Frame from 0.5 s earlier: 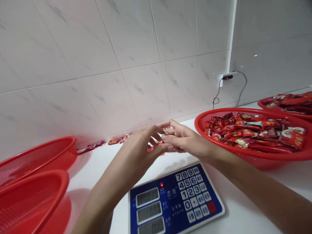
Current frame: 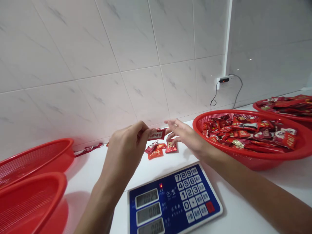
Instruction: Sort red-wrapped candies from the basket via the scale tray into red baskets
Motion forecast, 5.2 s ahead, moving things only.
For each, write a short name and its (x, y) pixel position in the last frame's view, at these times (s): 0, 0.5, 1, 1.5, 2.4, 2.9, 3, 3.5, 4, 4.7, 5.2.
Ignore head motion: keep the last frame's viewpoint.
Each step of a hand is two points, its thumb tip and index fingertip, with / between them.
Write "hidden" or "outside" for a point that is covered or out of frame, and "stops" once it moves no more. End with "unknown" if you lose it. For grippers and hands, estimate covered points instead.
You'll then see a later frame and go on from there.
red candy with white label: (156, 134) (164, 161) stops
large red and yellow snack packet: hidden hidden hidden hidden (150, 150) (142, 162) (142, 162) (151, 154) (148, 160) stops
left hand: (151, 129)/(148, 140) (148, 137)/(148, 144) (145, 132)/(142, 138) (134, 131)/(130, 138) (140, 134)/(137, 141) (149, 144)/(144, 144) (154, 152)/(147, 141) (158, 157)/(149, 145) (155, 147)/(146, 136) (156, 147)/(149, 141) (157, 152)/(149, 140)
right hand: (166, 119)/(164, 124) (211, 126)/(209, 122) unknown

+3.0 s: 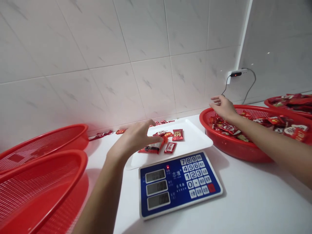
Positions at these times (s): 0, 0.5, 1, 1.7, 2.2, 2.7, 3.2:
large red and yellow snack packet: (152, 146) (159, 139) (157, 144) (157, 144) (157, 144) hidden hidden
left hand: (163, 137)/(156, 129) (166, 142)/(157, 132) (164, 132)/(156, 123) (165, 133)/(159, 128) (165, 137)/(157, 128) (184, 146)/(177, 126) (187, 138)/(182, 135)
right hand: (209, 105)/(209, 101) (207, 110)/(208, 106) (207, 112)/(209, 109) (209, 113)/(210, 109) (209, 111)/(209, 109) (208, 115)/(208, 113) (208, 118)/(206, 116)

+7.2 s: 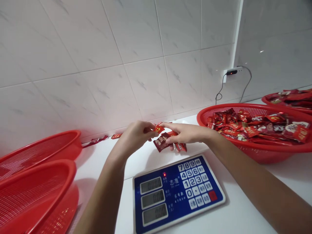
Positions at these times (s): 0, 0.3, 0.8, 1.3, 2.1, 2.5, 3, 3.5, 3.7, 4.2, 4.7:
small red and yellow candy: (158, 129) (153, 128) (153, 127) (156, 146) stops
maroon candy with white print: (161, 142) (164, 136) (163, 140) stops
orange candy with pale lettering: (180, 146) (174, 132) (170, 121) (177, 144) stops
large red packet with white circle: hidden hidden hidden hidden hidden hidden hidden hidden hidden (223, 120) (162, 109)
left hand: (157, 133)/(155, 138) (153, 132)/(150, 139) (153, 130)/(147, 135) (162, 125)/(156, 132) (165, 133)/(162, 132) (158, 129)/(155, 125) (165, 133)/(164, 132) (155, 121)/(150, 124) (155, 122)/(151, 126) (163, 126)/(158, 131) (156, 115)/(154, 115)
right hand: (164, 143)/(156, 131) (166, 131)/(165, 133) (162, 125)/(163, 129) (169, 110)/(167, 114) (159, 119)/(160, 128) (169, 122)/(163, 108) (158, 121)/(159, 115) (201, 107)/(199, 96) (228, 127)/(223, 123) (223, 125)/(227, 126) (158, 122)/(161, 120)

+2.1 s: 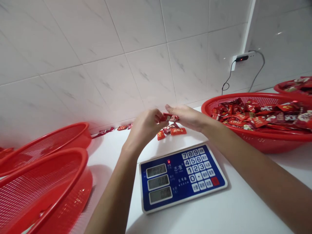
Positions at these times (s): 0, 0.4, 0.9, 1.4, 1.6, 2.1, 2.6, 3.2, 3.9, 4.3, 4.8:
large red packet with white circle: hidden hidden hidden hidden hidden (229, 110) (165, 97) (192, 85) (199, 86) (197, 89) (191, 92)
orange-red candy: hidden hidden hidden hidden hidden hidden (153, 104) (150, 113) (138, 143) stops
long red and white candy: hidden hidden hidden hidden hidden hidden (191, 118) (196, 118) (186, 119) (176, 118) (154, 138)
left hand: (168, 122)/(165, 122) (162, 119)/(159, 115) (169, 123)/(168, 121) (158, 110)/(154, 113) (159, 111)/(155, 115) (167, 115)/(162, 121) (160, 104)/(158, 105) (154, 110)/(153, 115) (173, 120)/(168, 117) (179, 123)/(178, 120) (165, 127)/(159, 123)
right hand: (163, 109)/(164, 118) (172, 112)/(167, 98) (162, 111)/(163, 105) (206, 96)/(204, 84) (234, 117)/(229, 113) (229, 115)/(233, 115) (161, 111)/(165, 109) (174, 93)/(180, 97) (180, 81)/(181, 88) (181, 82)/(179, 88) (177, 90)/(175, 96)

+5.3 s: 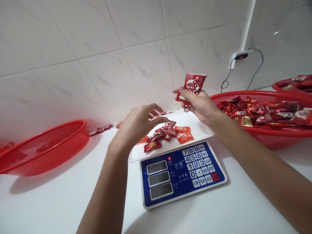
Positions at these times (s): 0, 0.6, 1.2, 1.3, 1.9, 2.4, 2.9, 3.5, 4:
large red packet with white circle: (192, 88) (174, 111) (171, 131) stops
orange candy with gold lettering: (185, 138) (180, 124) (185, 99) (185, 99) (176, 116) (184, 119) (190, 97) (189, 95) (227, 95)
left hand: (169, 119)/(165, 116) (171, 126)/(175, 126) (143, 133)/(142, 123) (144, 133)/(143, 123) (149, 132)/(146, 124) (141, 132)/(139, 126) (141, 131)/(139, 124) (147, 125)/(143, 119) (175, 143)/(164, 117)
right hand: (178, 87)/(175, 93) (169, 117)/(179, 120) (175, 104)/(180, 107) (175, 104)/(180, 107) (167, 119)/(172, 121) (181, 124)/(182, 123) (191, 101)/(195, 102) (190, 98)/(195, 99) (228, 96)/(233, 95)

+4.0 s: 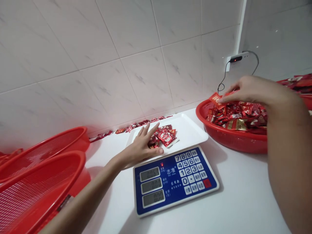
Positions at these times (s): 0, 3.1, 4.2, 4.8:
orange candy with gold lettering: (217, 101) (161, 145) stops
handful of red and orange candies: hidden (224, 123) (168, 113) (173, 103)
left hand: (167, 150)/(158, 123) (133, 148)/(129, 144) (164, 124)/(161, 118) (153, 121)/(153, 117)
right hand: (219, 101)/(224, 100) (228, 128)/(216, 120) (159, 110)/(162, 109) (162, 104)/(167, 102)

